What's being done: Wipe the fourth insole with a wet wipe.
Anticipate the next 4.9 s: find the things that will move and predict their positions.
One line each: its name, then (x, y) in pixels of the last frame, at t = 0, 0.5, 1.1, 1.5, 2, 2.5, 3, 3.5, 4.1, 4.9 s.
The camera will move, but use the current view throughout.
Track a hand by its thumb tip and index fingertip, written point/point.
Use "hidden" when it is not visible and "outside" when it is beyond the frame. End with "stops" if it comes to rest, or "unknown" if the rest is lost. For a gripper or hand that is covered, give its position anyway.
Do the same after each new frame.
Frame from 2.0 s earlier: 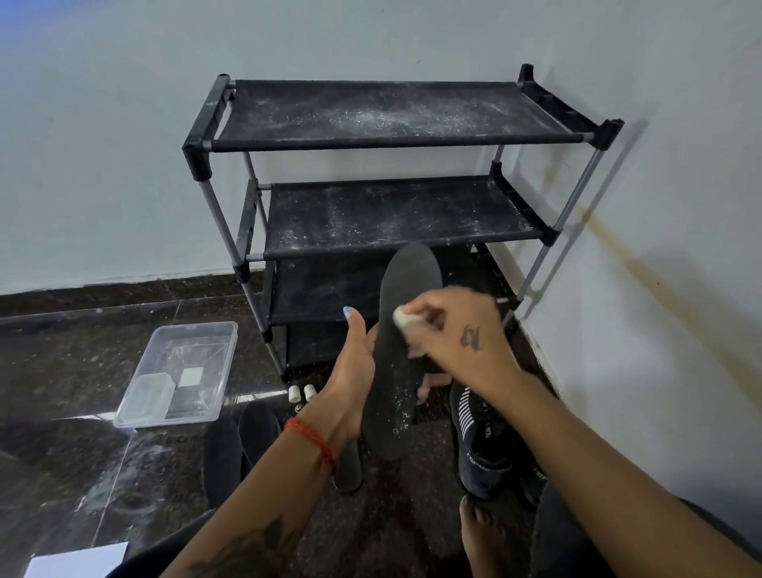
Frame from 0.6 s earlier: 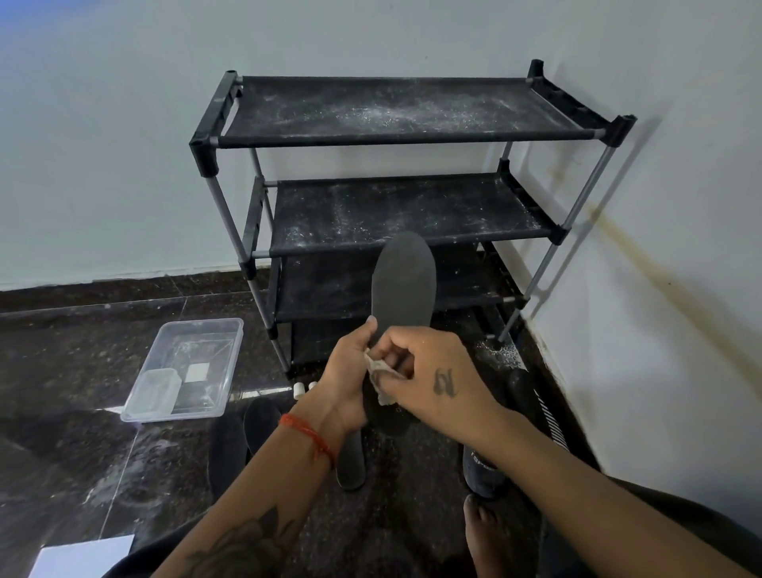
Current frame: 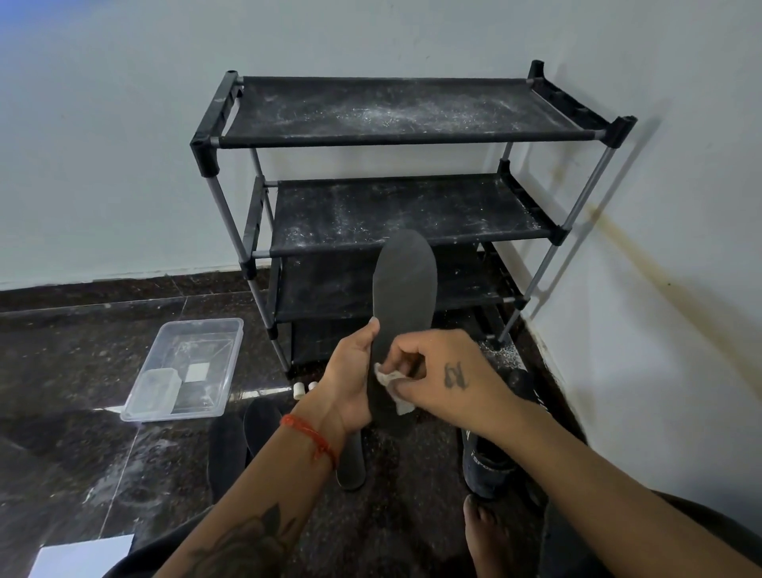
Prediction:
crumpled white wet wipe: (393, 385) (391, 406) (392, 420) (386, 391) (411, 352) (410, 366) (427, 349) (416, 363) (400, 370) (392, 381)
left hand: (380, 320)/(422, 330) (384, 322)/(424, 330) (387, 323)/(426, 332) (387, 321)/(423, 325) (386, 318)/(429, 324) (387, 319)/(427, 326) (385, 317)/(421, 321) (367, 310)/(420, 328) (378, 308)/(424, 319) (376, 315)/(420, 325)
right hand: (386, 381)/(382, 377) (383, 405)/(377, 402) (398, 426)/(380, 422) (385, 400)/(372, 382) (413, 364)/(402, 349) (415, 375)/(402, 362) (432, 355)/(419, 350) (423, 370)/(410, 369) (400, 379)/(393, 355) (391, 380)/(380, 378)

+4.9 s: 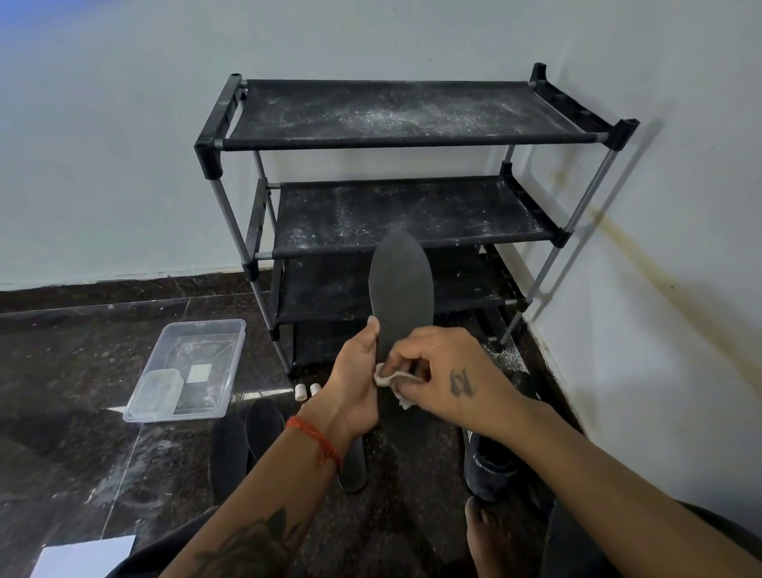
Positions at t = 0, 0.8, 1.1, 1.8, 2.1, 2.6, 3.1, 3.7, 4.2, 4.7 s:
dark grey insole: (400, 325) (402, 353) (394, 351) (407, 363) (396, 381) (396, 410) (396, 416) (391, 422) stops
crumpled white wet wipe: (394, 383) (449, 305) (433, 307) (451, 294) (434, 314) (428, 313) (430, 307) (394, 335) (402, 322) (410, 317)
left hand: (378, 316)/(422, 327) (389, 318)/(437, 336) (364, 295)/(434, 333) (395, 306)/(451, 327) (395, 305)/(419, 325) (385, 302)/(443, 324) (392, 311)/(444, 337) (370, 306)/(430, 341) (369, 306)/(427, 346) (367, 303)/(431, 340)
right hand: (393, 382)/(382, 380) (451, 299)/(453, 285) (434, 312)/(417, 288) (448, 290)/(444, 282) (422, 323)/(419, 304) (428, 312)/(416, 300) (428, 309)/(418, 296) (395, 339)/(383, 328) (396, 327)/(389, 318) (407, 322)/(398, 312)

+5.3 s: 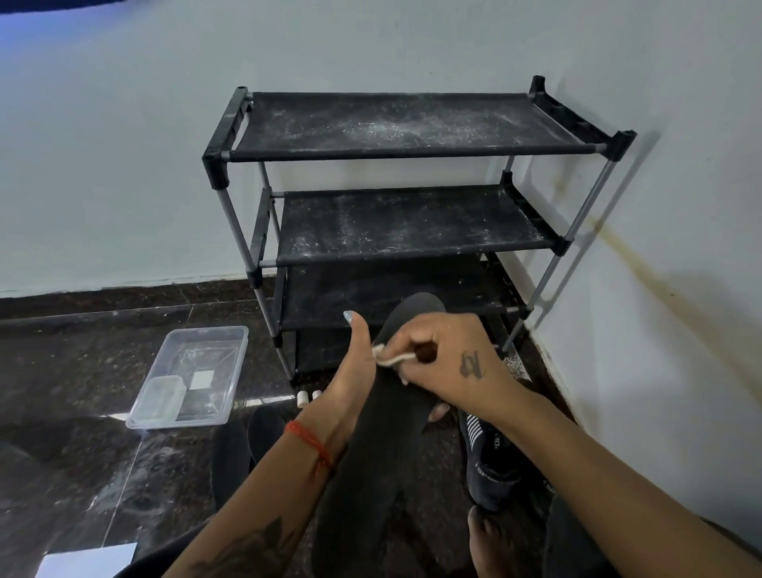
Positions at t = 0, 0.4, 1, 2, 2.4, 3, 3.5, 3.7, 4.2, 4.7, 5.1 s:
dark grey insole: (385, 429) (389, 422) (387, 426) (390, 425) (388, 417) (410, 385) (405, 380) (409, 393) (404, 377) (402, 373) (420, 352)
crumpled white wet wipe: (391, 358) (432, 308) (444, 337) (424, 325) (437, 358) (452, 313) (436, 347) (426, 312) (431, 331) (454, 343) (456, 315)
left hand: (363, 307)/(425, 346) (377, 297)/(436, 344) (379, 308)/(439, 346) (373, 308)/(435, 342) (362, 307)/(428, 339) (388, 309)/(433, 348) (377, 297)/(423, 323) (385, 310)/(425, 337) (361, 306)/(415, 334) (371, 298)/(413, 334) (388, 312)/(441, 346)
right hand: (398, 361)/(380, 358) (448, 309)/(429, 307) (447, 335)/(434, 330) (429, 333)/(410, 317) (441, 355)/(427, 354) (457, 314)/(441, 304) (459, 338)/(430, 335) (430, 314)/(419, 298) (445, 327)/(423, 319) (472, 337)/(441, 334) (456, 315)/(445, 305)

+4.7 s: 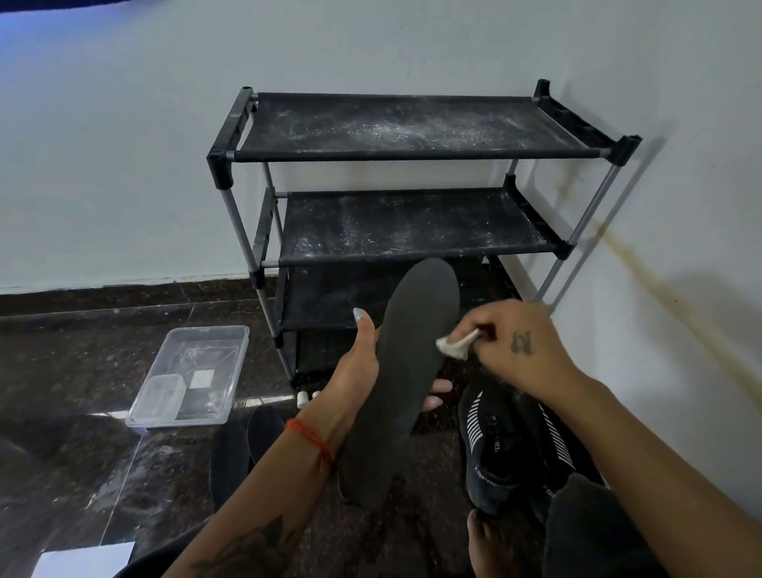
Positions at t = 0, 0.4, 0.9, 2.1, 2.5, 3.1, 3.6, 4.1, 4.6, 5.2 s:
dark grey insole: (404, 375) (422, 354) (406, 351) (410, 351) (419, 337) (412, 319) (407, 323) (409, 324) (415, 322) (413, 329)
crumpled white wet wipe: (456, 346) (459, 318) (413, 396) (443, 350) (444, 333) (408, 353) (414, 359) (403, 366) (398, 369) (383, 394)
left hand: (374, 299)/(415, 336) (390, 315)/(443, 348) (367, 314)/(416, 342) (367, 306)/(418, 329) (396, 321)/(442, 337) (386, 322)/(434, 336) (385, 321)/(432, 331) (387, 323)/(434, 333) stops
right hand: (474, 340)/(444, 337) (459, 318)/(448, 308) (433, 390)/(408, 398) (451, 349)/(433, 352) (458, 332)/(435, 326) (420, 359)/(401, 356) (428, 364)/(403, 360) (420, 370)/(396, 371) (411, 372)/(385, 374) (397, 393)/(367, 398)

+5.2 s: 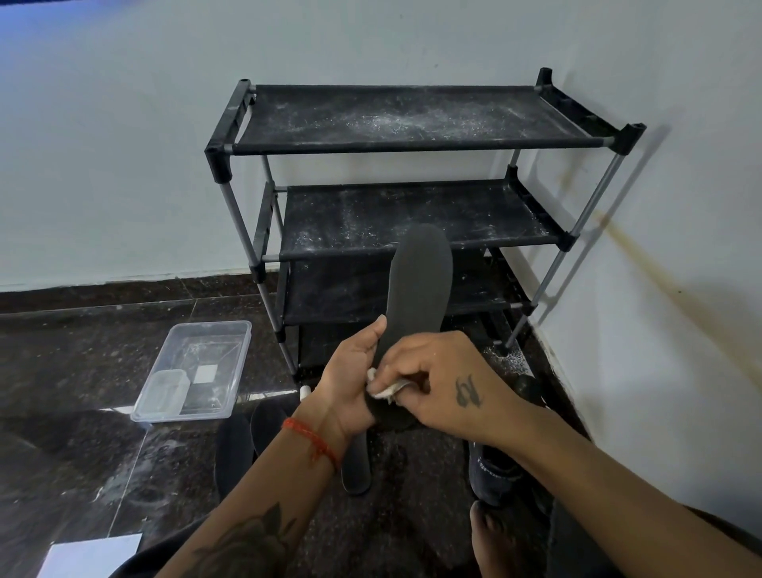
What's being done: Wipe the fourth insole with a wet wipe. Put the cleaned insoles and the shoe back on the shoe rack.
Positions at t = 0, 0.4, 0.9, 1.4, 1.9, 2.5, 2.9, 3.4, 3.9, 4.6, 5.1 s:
dark grey insole: (414, 322) (411, 319) (404, 322) (398, 321) (415, 366) (398, 418) (399, 434) (397, 426) stops
crumpled white wet wipe: (385, 386) (398, 378) (439, 339) (431, 322) (440, 354) (414, 411) (416, 424) (372, 398) (248, 362) (161, 392) (168, 405)
left hand: (392, 317)/(434, 327) (387, 319)/(429, 328) (380, 319)/(427, 330) (378, 319)/(426, 330) (397, 374)/(414, 364) (381, 423)/(384, 418) (384, 436)/(389, 436) (369, 398)/(367, 387) (242, 365)/(231, 356) (146, 402)/(152, 393) (142, 406)/(148, 401)
right hand: (398, 386)/(368, 391) (423, 373)/(393, 381) (462, 340)/(434, 342) (432, 333)/(420, 308) (441, 364)/(436, 350) (414, 415)/(408, 406) (412, 427)/(409, 420) (367, 399)/(365, 393) (248, 353)/(252, 354) (158, 385)/(159, 385) (162, 393)/(162, 391)

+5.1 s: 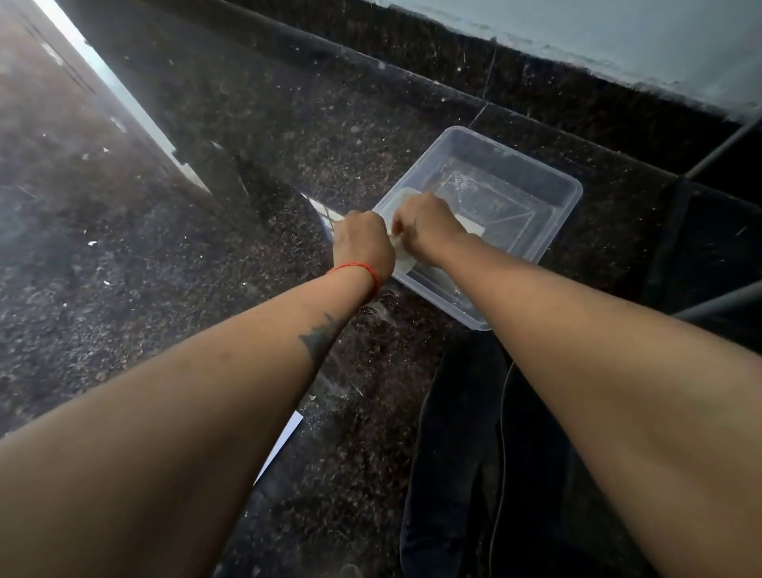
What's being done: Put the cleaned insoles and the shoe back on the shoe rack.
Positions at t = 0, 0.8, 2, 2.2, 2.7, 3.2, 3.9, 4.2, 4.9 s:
dark grey insole: (681, 502) (681, 502) (681, 502) (681, 502) (681, 502) (681, 502) (681, 502) (681, 502) (713, 545)
wrinkled black insole: (450, 459) (450, 459) outside hidden hidden hidden hidden hidden hidden
black insole with pale edge: (536, 483) (536, 483) outside hidden hidden hidden hidden hidden hidden
left hand: (373, 232)/(379, 228) (437, 416)/(401, 380) outside unknown
right hand: (403, 229)/(400, 225) (563, 424)/(586, 388) outside unknown

